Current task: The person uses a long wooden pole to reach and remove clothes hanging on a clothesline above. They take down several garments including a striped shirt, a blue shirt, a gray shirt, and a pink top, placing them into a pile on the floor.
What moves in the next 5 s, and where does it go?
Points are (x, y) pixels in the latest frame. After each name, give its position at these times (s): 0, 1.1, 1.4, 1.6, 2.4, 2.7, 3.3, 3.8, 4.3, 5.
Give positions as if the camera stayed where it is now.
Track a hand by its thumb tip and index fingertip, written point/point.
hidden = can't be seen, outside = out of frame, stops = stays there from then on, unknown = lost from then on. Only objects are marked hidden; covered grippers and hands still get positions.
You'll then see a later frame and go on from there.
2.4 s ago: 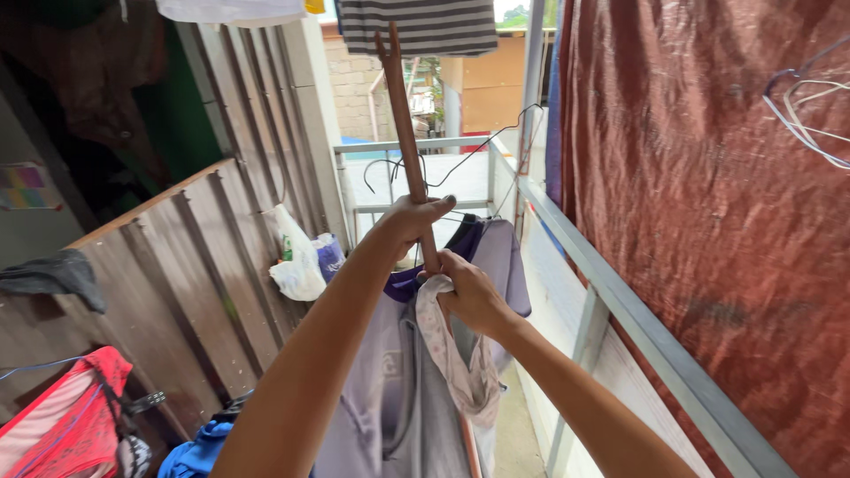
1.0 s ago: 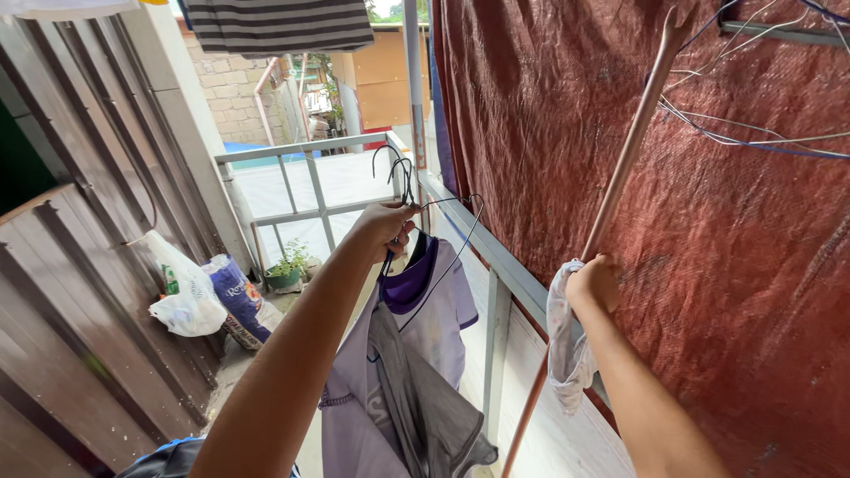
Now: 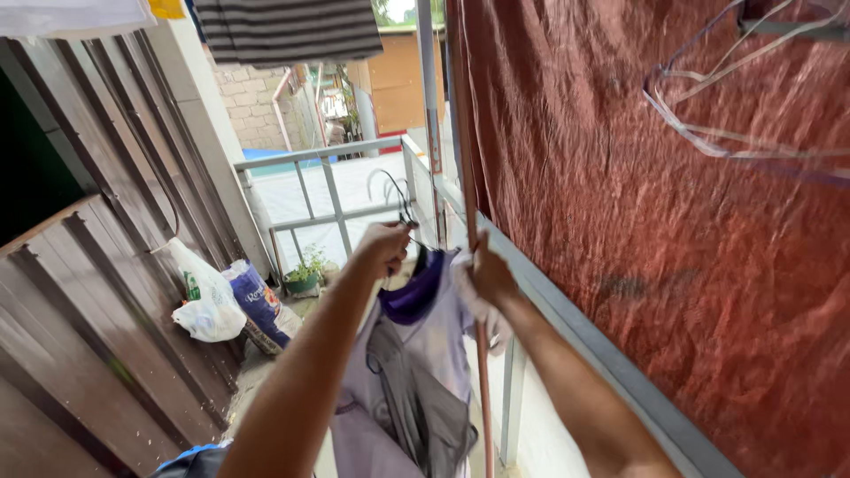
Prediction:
long wooden forked pole: (474, 246) (585, 263) (585, 263) (585, 263) (585, 263) (585, 263) hidden hidden hidden hidden
bunch of blue wire hangers: (402, 243) (409, 250) (399, 245) (371, 245) (111, 350) outside outside outside outside outside
small pale pink underwear: (478, 303) (564, 338) (542, 324) (456, 352) (261, 459) outside outside (230, 442) (54, 409) outside
gray garment: (418, 405) (418, 420) (422, 422) (410, 429) outside outside outside outside (158, 433) outside
lavender shirt with purple collar: (405, 352) (417, 359) (408, 359) (378, 365) outside outside outside outside outside outside
white tank top with black trim: hidden (431, 266) (427, 263) (398, 262) outside outside hidden hidden hidden outside
left hand: (406, 226)/(414, 231) (412, 231)/(423, 238) (406, 225)/(414, 233) (380, 223)/(387, 229) (114, 314)/(128, 319) outside outside outside outside outside
right hand: (470, 256)/(482, 231) (577, 279)/(589, 278) (515, 271)/(510, 267) (455, 324)/(415, 310) (210, 422)/(169, 431) (128, 475)/outside outside (173, 382)/(176, 385) (34, 332)/(48, 330) outside

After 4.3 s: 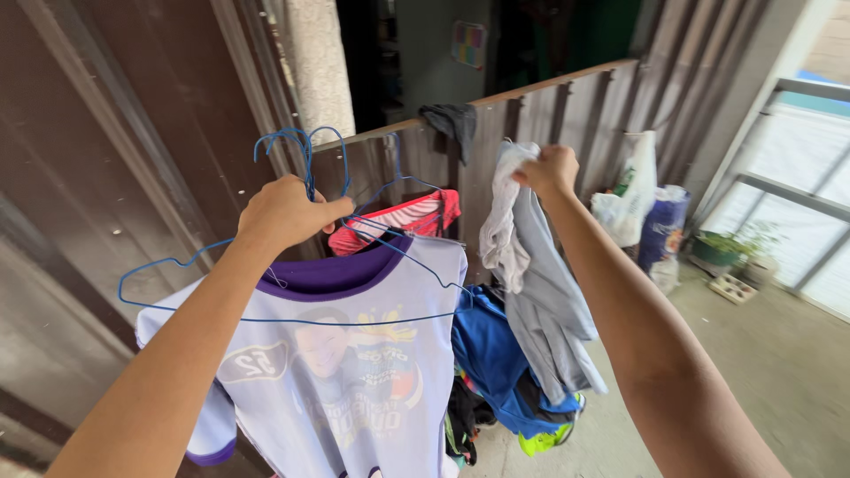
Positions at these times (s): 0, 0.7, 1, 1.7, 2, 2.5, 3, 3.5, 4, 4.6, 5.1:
bunch of blue wire hangers: (305, 246) (212, 298) (244, 292) (327, 279) (364, 253) (416, 224) (369, 237) (364, 237) (419, 232) (389, 234) (426, 138)
small pale pink underwear: (502, 223) (465, 348) (430, 330) hidden hidden hidden hidden hidden hidden hidden (428, 358)
gray garment: (547, 299) (507, 322) (507, 322) (507, 322) (507, 322) (507, 322) (507, 322) hidden hidden hidden hidden
lavender shirt with purple collar: (325, 365) (270, 412) (280, 417) (376, 378) (422, 365) (524, 394) (566, 336) (476, 309) stops
white tank top with black trim: hidden outside outside outside (381, 466) (420, 342) (383, 366) (366, 366) (414, 352) (490, 345) (502, 398)
left hand: (341, 213)/(322, 232) (231, 258)/(221, 286) (255, 258)/(255, 280) (333, 254)/(327, 271) (365, 218)/(361, 245) (440, 177)/(434, 208) (377, 201)/(369, 223) (356, 189)/(344, 224) (418, 185)/(410, 210) (408, 199)/(404, 222) (380, 110)/(394, 118)
right hand: (528, 166)/(535, 170) (455, 265)/(462, 275) (451, 322)/(467, 312) (526, 246)/(518, 252) (531, 290)/(530, 295) (518, 318)/(528, 306) (546, 196)/(540, 195) (488, 276)/(469, 264) (502, 243)/(507, 247) (617, 218)/(612, 222) (540, 290)/(529, 284)

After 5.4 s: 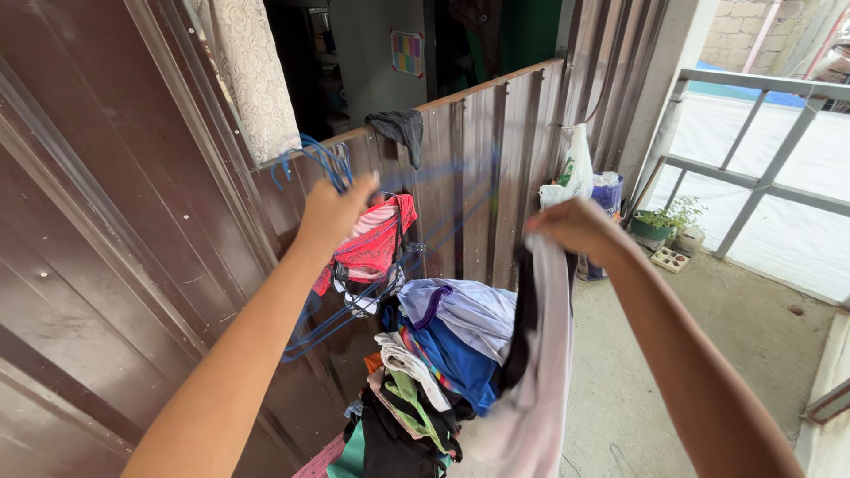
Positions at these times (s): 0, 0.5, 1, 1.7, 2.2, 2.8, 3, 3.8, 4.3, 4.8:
bunch of blue wire hangers: (372, 219) (330, 310) (416, 264) (705, 292) outside hidden hidden hidden hidden hidden
white tank top with black trim: (531, 365) (508, 314) (505, 345) stops
left hand: (370, 179)/(374, 200) (342, 282)/(335, 292) (439, 239)/(429, 266) (661, 252)/(649, 250) outside unknown
right hand: (539, 232)/(527, 226) (449, 196)/(446, 161) (456, 278)/(441, 245) (729, 263)/(728, 264) outside unknown

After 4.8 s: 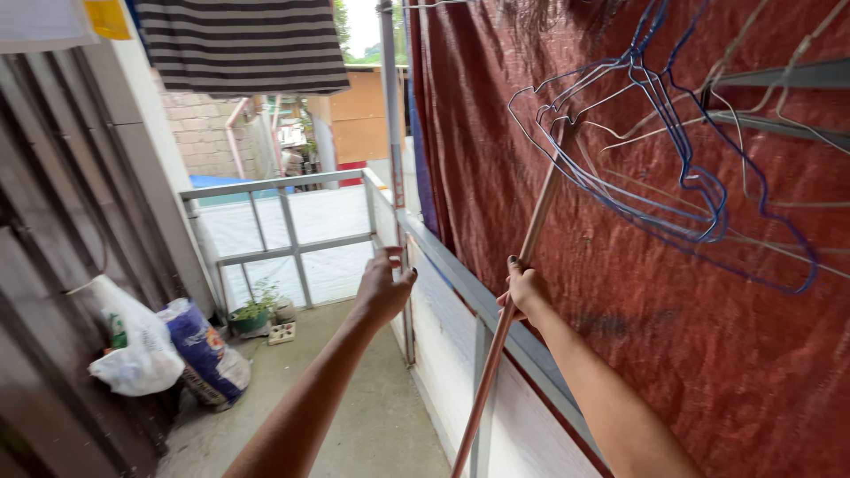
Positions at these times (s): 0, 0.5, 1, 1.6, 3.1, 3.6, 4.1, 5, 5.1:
long wooden forked pole: (507, 312) (348, 355) (84, 465) hidden hidden hidden hidden hidden hidden
left hand: (411, 271)/(396, 250) (349, 278)/(340, 263) (277, 299)/(283, 309) (311, 333)/(315, 331) outside/(433, 472) outside/(283, 441) outside/(9, 470) unknown
right hand: (512, 257)/(510, 282) (367, 280)/(371, 306) (275, 327)/(269, 351) (307, 344)/(301, 363) (402, 419)/(381, 446) (300, 429)/(297, 459) outside outside outside

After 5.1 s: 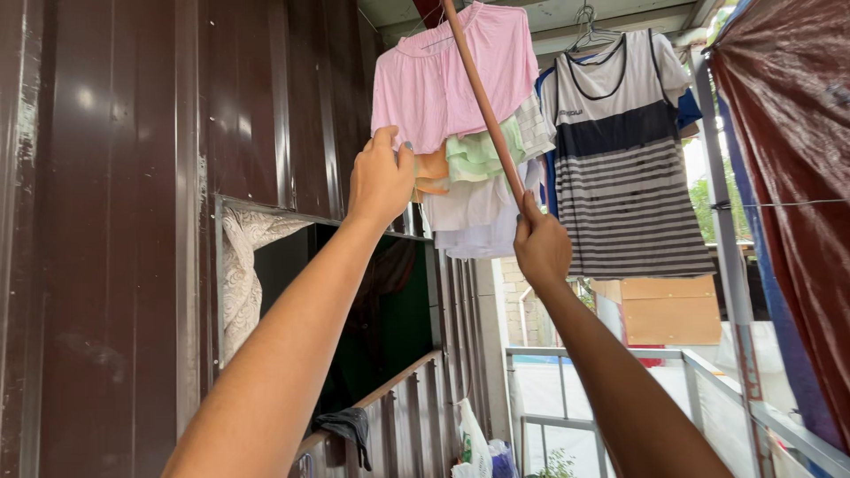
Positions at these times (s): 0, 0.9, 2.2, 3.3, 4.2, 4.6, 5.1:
long wooden forked pole: (534, 232) (526, 197) (491, 200) (485, 170) (496, 226) (523, 310) (608, 424)
pink shorts: (454, 77) (454, 77) (454, 77) (464, 96) (509, 159) (513, 248) (508, 355)
wire hangers with green, orange and pale garments: (471, 159) (471, 159) (471, 159) (467, 156) (503, 244) (526, 354) outside
left hand: (403, 144)/(394, 130) (421, 141)/(406, 111) (421, 138)/(405, 114) (406, 133)/(392, 114) (432, 130)/(419, 104) (454, 149)/(441, 123) (501, 211)/(499, 218)
right hand: (523, 216)/(525, 192) (518, 184)/(516, 169) (482, 189)/(484, 166) (481, 150)/(484, 141) (488, 165)/(490, 181) (515, 279)/(516, 298) (589, 402)/(598, 434)

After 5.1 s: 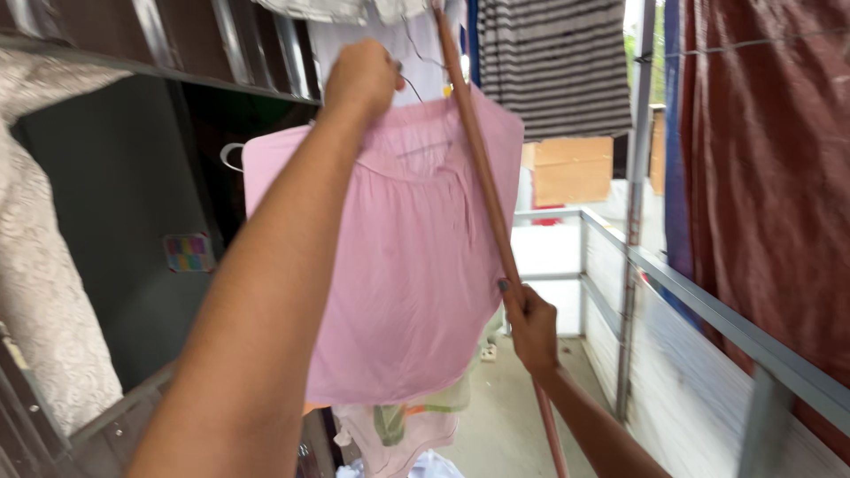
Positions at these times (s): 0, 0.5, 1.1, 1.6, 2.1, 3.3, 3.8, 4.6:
long wooden forked pole: (521, 305) (670, 320) (845, 385) outside outside outside outside hidden
pink shorts: (392, 252) (529, 388) (718, 476) (805, 472) outside outside hidden hidden
wire hangers with green, orange and pale garments: (405, 412) outside outside outside outside hidden hidden outside
left hand: (398, 73)/(398, 83) (515, 225)/(518, 226) (676, 322)/(667, 317) (737, 342)/(725, 339) (747, 349)/(726, 358) outside outside outside
right hand: (503, 287)/(510, 315) (661, 297)/(655, 324) (830, 388)/(831, 384) outside outside outside outside outside

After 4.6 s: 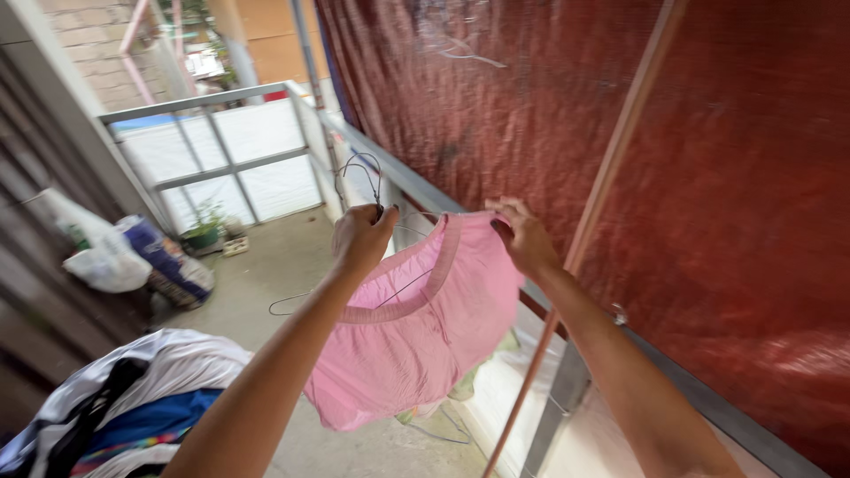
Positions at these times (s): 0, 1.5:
pink shorts: (418, 319) (112, 390)
wire hangers with green, orange and pale garments: (458, 385) (22, 413)
left hand: (394, 209)/(381, 234) outside
right hand: (498, 223)/(492, 202) (128, 350)/(130, 346)

